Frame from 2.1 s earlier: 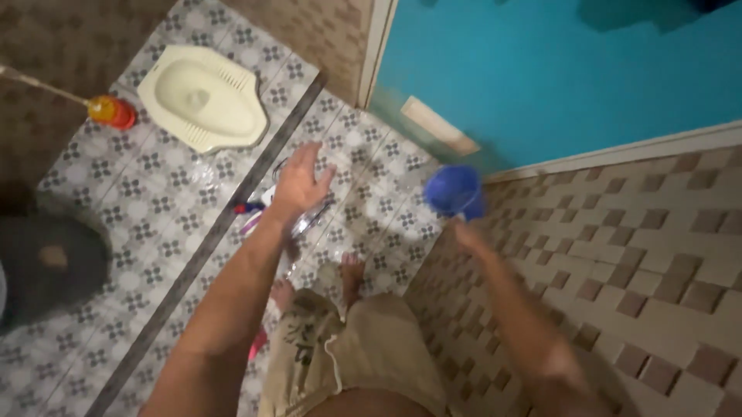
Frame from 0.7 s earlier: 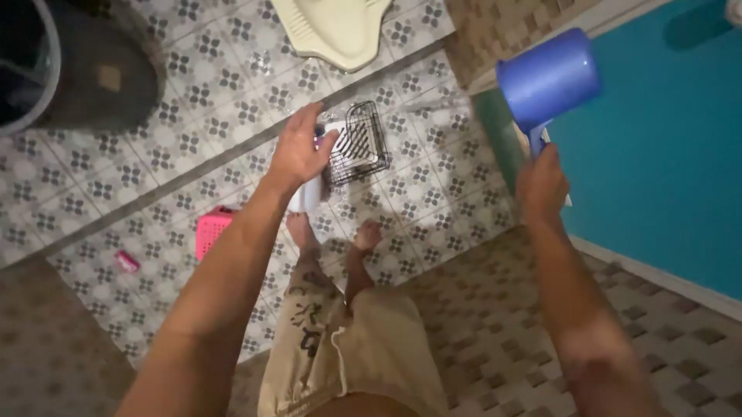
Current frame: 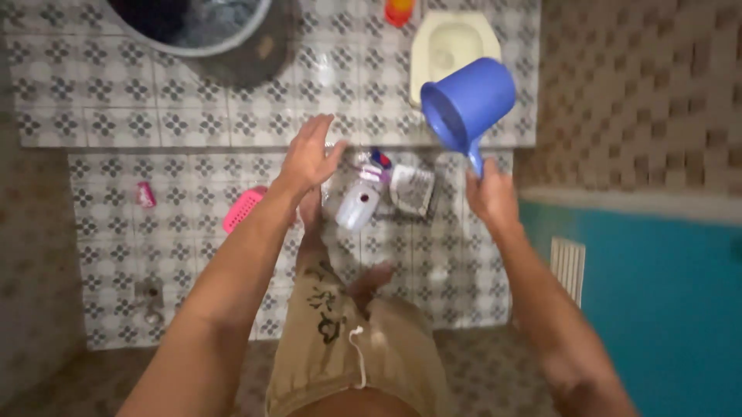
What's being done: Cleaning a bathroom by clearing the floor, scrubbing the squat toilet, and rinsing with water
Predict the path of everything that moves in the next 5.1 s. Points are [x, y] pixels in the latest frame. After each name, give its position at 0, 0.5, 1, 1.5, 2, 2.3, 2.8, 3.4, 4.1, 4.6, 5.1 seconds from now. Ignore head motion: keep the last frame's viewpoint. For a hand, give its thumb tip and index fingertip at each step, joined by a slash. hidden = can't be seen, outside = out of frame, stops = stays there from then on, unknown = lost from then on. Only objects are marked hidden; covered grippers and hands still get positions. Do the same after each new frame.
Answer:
blue water dipper: [468, 103] outside outside [236, 56] outside outside [316, 145] [490, 246] [457, 245] [393, 192] [267, 51]
left hand: [342, 147]/[330, 118] [220, 45]/[201, 19] [176, 14]/[167, 2] [176, 23]/[166, 10] [183, 14]/[176, 12] [239, 46]/[242, 43] [322, 175]/[318, 176] [308, 243]/[302, 235] [318, 233]/[308, 220] [265, 237]/[254, 226] [206, 226]/[193, 220]
right hand: [470, 175]/[482, 173] [286, 32]/[302, 31] [255, 13]/[263, 18] [271, 73]/[279, 80] outside/[218, 3] [233, 30]/[245, 44] [338, 183]/[351, 179] [492, 279]/[496, 295] [469, 289]/[470, 277] [411, 226]/[414, 212] [286, 106]/[296, 92]

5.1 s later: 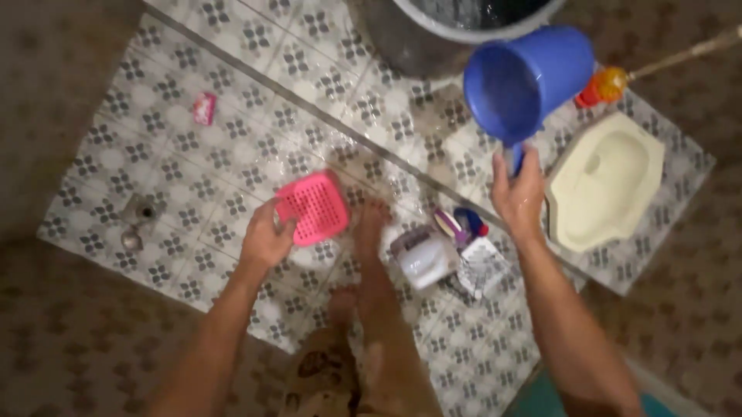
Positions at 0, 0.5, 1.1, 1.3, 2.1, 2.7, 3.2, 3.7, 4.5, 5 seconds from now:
blue water dipper: [527, 83] outside [418, 2] outside [467, 26] [397, 225] [393, 140] [290, 19] outside outside
left hand: [297, 222]/[281, 200] [339, 85]/[320, 64] outside outside [245, 118]/[221, 92] [218, 275]/[195, 257] [164, 290]/[149, 277] [175, 275]/[160, 261] [293, 84]/[266, 55] outside
right hand: [499, 156]/[520, 148] [499, 6]/[504, 11] [427, 38]/[446, 40] [431, 18]/[438, 21] [475, 125]/[500, 138] [408, 248]/[416, 272] [404, 182]/[412, 171] [332, 104]/[334, 88] [414, 33]/[427, 22] outside

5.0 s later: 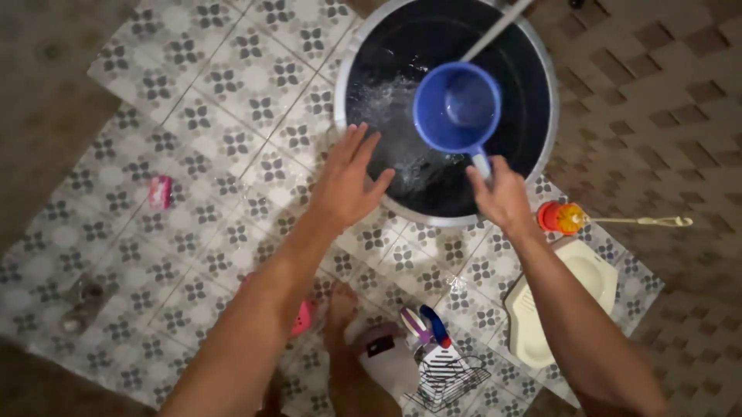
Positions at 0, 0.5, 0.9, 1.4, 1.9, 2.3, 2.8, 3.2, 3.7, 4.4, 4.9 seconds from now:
blue water dipper: [457, 108] [449, 132] [398, 146] [423, 111] [387, 145] [248, 240] [164, 362] [198, 413] outside outside [174, 322]
left hand: [392, 173]/[377, 134] [402, 161]/[393, 142] [399, 152]/[395, 138] [385, 159]/[377, 148] [170, 251]/[139, 226] [68, 365]/[41, 341] outside outside outside outside outside
right hand: [470, 169]/[482, 166] [461, 150]/[468, 164] [419, 174]/[420, 168] [431, 177]/[433, 183] [388, 255]/[407, 273] [242, 339]/[271, 346] outside/[190, 411] outside/[207, 414] outside outside [150, 387]/[180, 367]

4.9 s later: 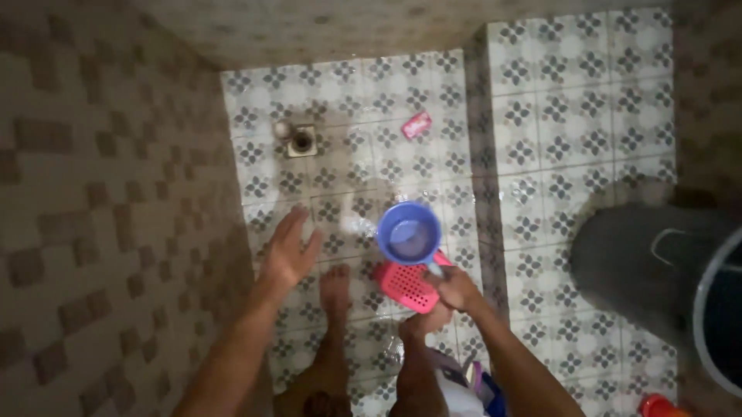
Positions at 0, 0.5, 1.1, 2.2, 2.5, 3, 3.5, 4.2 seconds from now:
blue water dipper: [409, 233] [654, 245] [708, 279] [630, 247] stops
left hand: [321, 232]/[306, 213] [492, 249]/[484, 220] [738, 314]/outside [688, 347]/[704, 315] outside outside outside outside
right hand: [415, 275]/[420, 276] [642, 296]/[637, 314] [732, 331]/[719, 336] outside outside outside outside outside

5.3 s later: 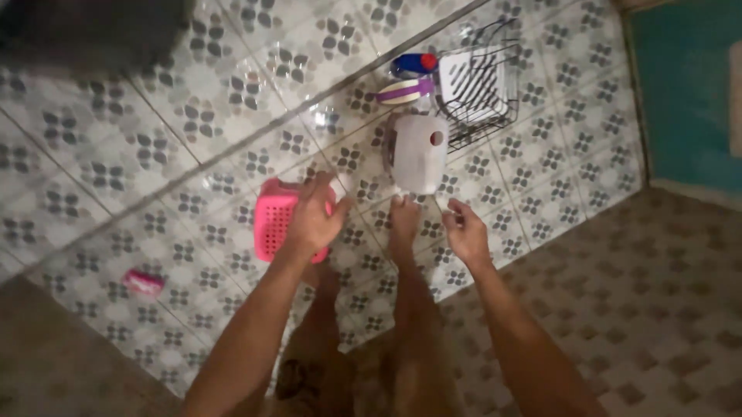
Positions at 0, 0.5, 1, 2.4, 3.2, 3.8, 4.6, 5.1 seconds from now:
translucent white plastic jug: [417, 152] [419, 151] [429, 178] [269, 4] [274, 11] stops
blue cleaner bottle with red cap: [415, 64] [415, 64] [415, 64] [415, 64] [415, 64] [415, 64] [469, 45] outside
left hand: [354, 204]/[335, 176] [385, 180]/[364, 155] [376, 195]/[355, 168] [200, 179]/[168, 153] [355, 159]/[335, 127] [437, 86]/[420, 62] [454, 65]/[429, 38] outside
right hand: [448, 214]/[453, 203] [422, 172]/[428, 174] [434, 198]/[446, 195] outside [467, 120]/[469, 113] [459, 86]/[461, 62] [487, 47]/[497, 22] outside

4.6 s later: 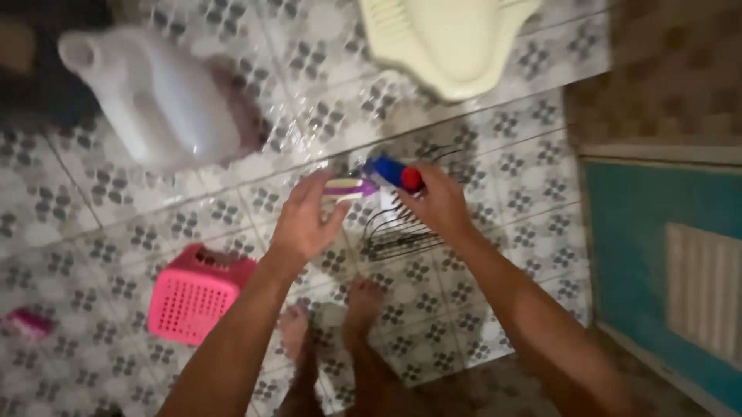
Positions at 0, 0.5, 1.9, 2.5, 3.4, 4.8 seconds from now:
blue cleaner bottle with red cap: [394, 174] [576, 107] [629, 31] stops
purple and white scrub brush: [348, 188] [348, 188] [348, 188] [348, 188] [334, 194] outside
left hand: [348, 207]/[329, 173] [487, 127]/[459, 81] [542, 90]/[521, 52] [351, 180]/[326, 157] [310, 207]/[294, 190] outside
right hand: [397, 190]/[410, 168] [618, 117]/[650, 103] [641, 66]/[648, 63] [399, 164]/[398, 148] [348, 204]/[349, 195] outside

